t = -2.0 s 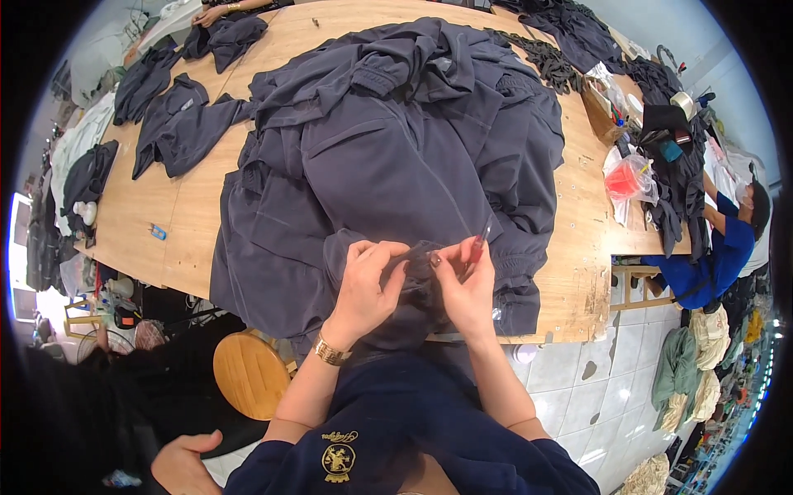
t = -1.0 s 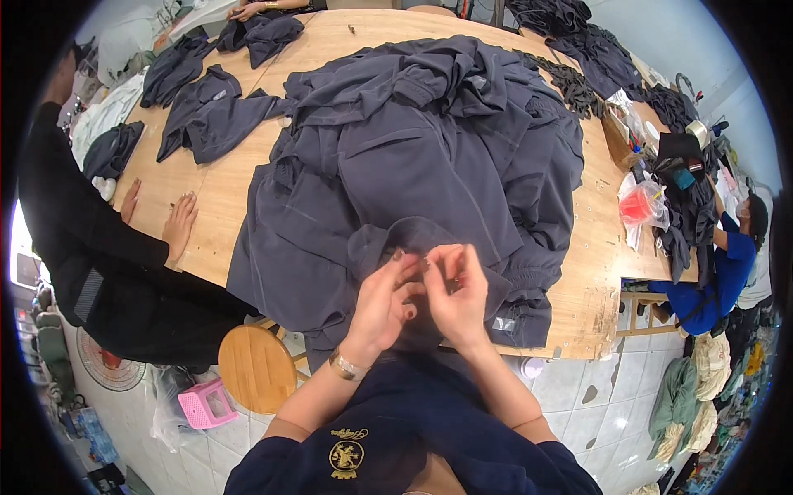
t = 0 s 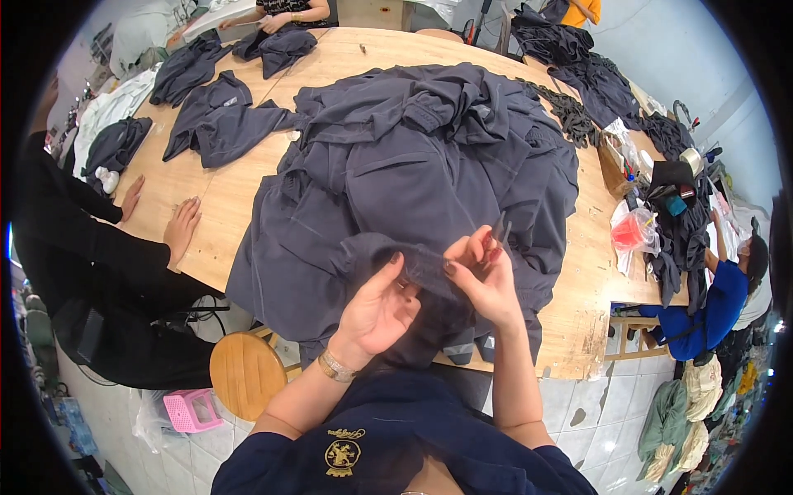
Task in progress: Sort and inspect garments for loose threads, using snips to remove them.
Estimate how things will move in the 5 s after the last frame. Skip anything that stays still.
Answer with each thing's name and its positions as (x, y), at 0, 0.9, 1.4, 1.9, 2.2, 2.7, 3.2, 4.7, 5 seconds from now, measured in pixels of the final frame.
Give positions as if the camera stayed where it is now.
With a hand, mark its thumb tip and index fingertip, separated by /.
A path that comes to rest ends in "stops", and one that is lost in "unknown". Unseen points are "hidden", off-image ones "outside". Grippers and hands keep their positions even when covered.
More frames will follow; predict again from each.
red-handled thread snips: (494, 241) (434, 268) (423, 271) (457, 271) (465, 263) (422, 278) (419, 279) (418, 272) (443, 284)
dark gray pants: (406, 250) (390, 248) stops
left hand: (390, 255)/(410, 259) (377, 261)/(385, 257) (377, 261)/(387, 257) (380, 260)/(386, 257) (382, 262)/(391, 259) (378, 262)/(395, 260) (379, 262)/(396, 261) (384, 263)/(397, 266) (378, 258)/(393, 259)
right hand: (448, 267)/(475, 260) (411, 272)/(428, 269) (410, 275)/(414, 261) (418, 273)/(441, 277) (416, 272)/(441, 275) (416, 289)/(435, 284) (415, 289)/(434, 286) (402, 280)/(412, 279) (414, 291)/(418, 295)

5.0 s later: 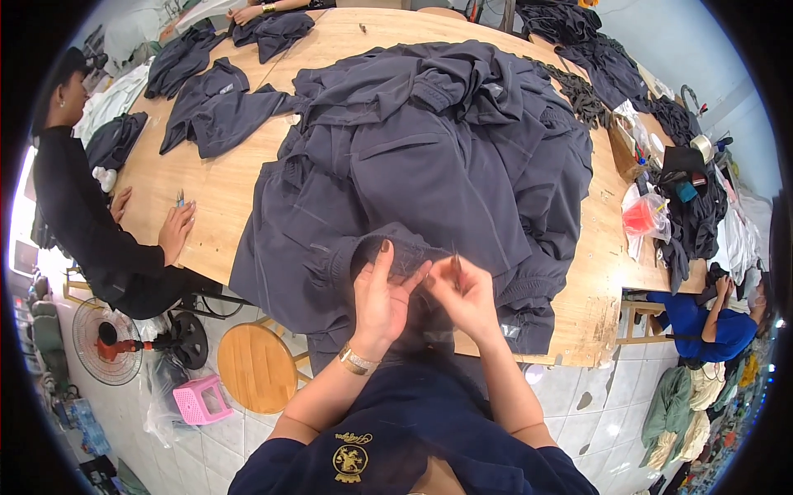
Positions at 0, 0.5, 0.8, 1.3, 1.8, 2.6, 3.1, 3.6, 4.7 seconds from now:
red-handled thread snips: (456, 272) (473, 278) (436, 270) (451, 261) (477, 277) (428, 267) (441, 252) (434, 261) (435, 270)
left hand: (386, 246)/(403, 246) (391, 252)/(406, 248) (389, 250)/(405, 247) (388, 250)/(407, 248) (382, 250)/(395, 244) (384, 251)/(399, 248) (398, 258)/(404, 251) (400, 258)/(400, 251) (388, 249)/(400, 245)
right hand: (425, 280)/(430, 284) (438, 275)/(446, 276) (428, 278)/(446, 275) (438, 268)/(448, 268) (447, 280)/(447, 283) (421, 276)/(442, 273) (422, 263)/(428, 268) (420, 269)/(426, 267) (426, 279)/(445, 267)

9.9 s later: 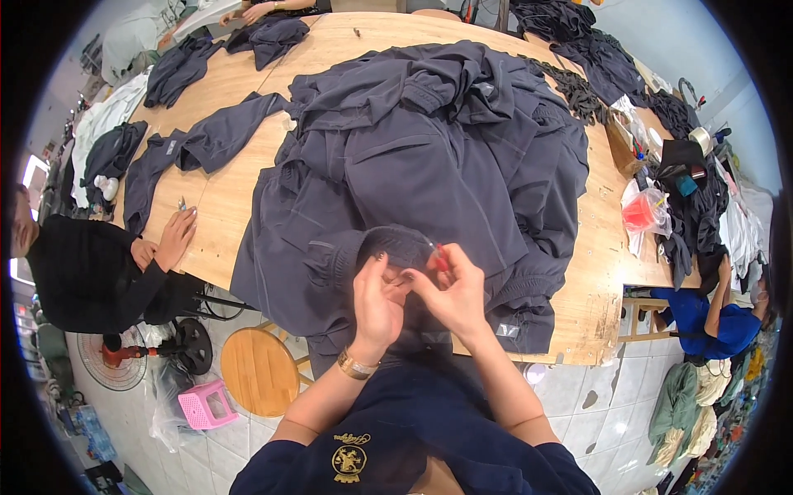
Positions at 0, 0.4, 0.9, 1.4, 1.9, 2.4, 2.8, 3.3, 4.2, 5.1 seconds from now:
red-handled thread snips: (437, 257) (483, 248) (469, 261) (435, 265) (436, 266) (431, 270) (454, 253) (466, 256) (449, 258) (441, 257)
left hand: (385, 257)/(402, 251) (392, 258)/(405, 246) (396, 257)/(406, 250) (393, 256)/(405, 254) (394, 260)/(407, 253) (393, 260)/(408, 258) (393, 256)/(410, 254) (386, 252)/(403, 249) (409, 264)/(414, 268) (383, 251)/(398, 250)
right hand: (412, 270)/(433, 265) (457, 254)/(456, 268) (444, 268)/(442, 276) (425, 276)/(448, 270) (424, 275)/(449, 271) (421, 280)/(446, 274) (433, 266)/(449, 261) (445, 258)/(444, 260) (436, 261)/(435, 257) (433, 265)/(447, 262)

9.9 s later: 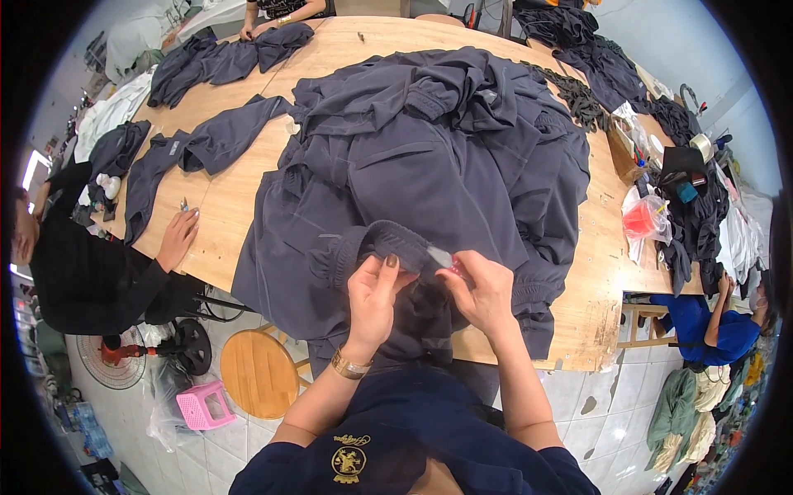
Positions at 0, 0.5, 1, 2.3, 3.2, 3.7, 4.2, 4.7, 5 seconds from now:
red-handled thread snips: (447, 261) (435, 249) (446, 258) (430, 274) (429, 271) (443, 272) (468, 270) (412, 296) (439, 286)
right hand: (433, 275)/(453, 266) (423, 255)/(423, 250) (428, 263)/(430, 246) (420, 288)/(443, 280) (423, 272)/(424, 262) (427, 269)/(428, 256) (447, 266)/(447, 258) (421, 290)/(417, 276) (422, 296)/(436, 282)

